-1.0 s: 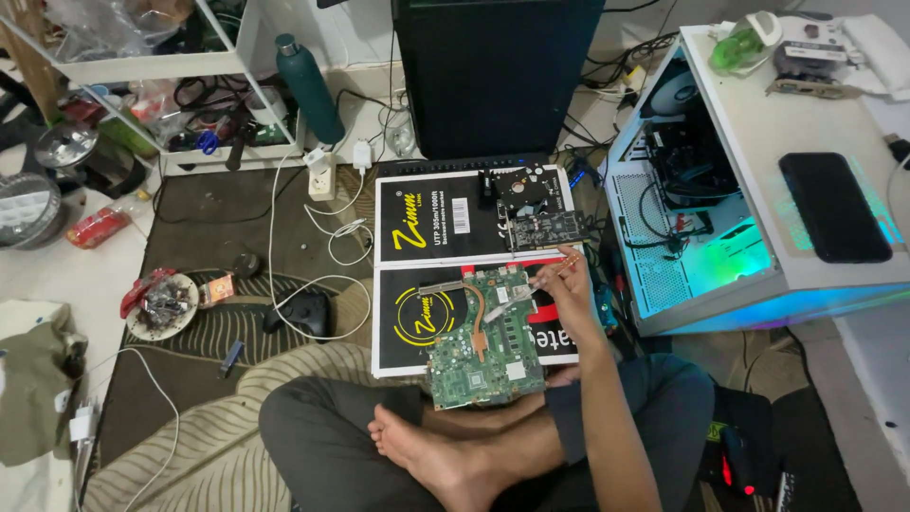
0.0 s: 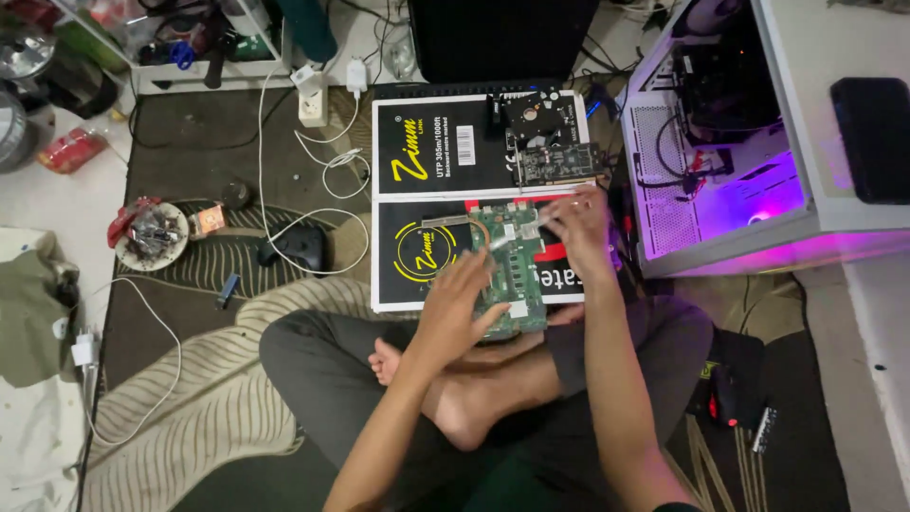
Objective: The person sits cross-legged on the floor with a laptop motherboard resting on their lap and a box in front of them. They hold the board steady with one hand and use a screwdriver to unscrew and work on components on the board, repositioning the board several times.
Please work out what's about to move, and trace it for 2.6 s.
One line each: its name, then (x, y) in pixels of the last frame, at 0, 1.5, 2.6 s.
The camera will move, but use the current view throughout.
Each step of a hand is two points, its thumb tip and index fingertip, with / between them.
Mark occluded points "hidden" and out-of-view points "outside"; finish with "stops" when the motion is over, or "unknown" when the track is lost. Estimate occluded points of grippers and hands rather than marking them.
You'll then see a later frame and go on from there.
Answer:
slim translucent hand tool: (525, 230) (552, 252) (531, 255)
left hand: (509, 307)/(496, 266) (516, 316)/(481, 247) (521, 310)/(484, 241)
right hand: (559, 205)/(579, 187) (600, 227)/(615, 221) (559, 238)/(583, 228)

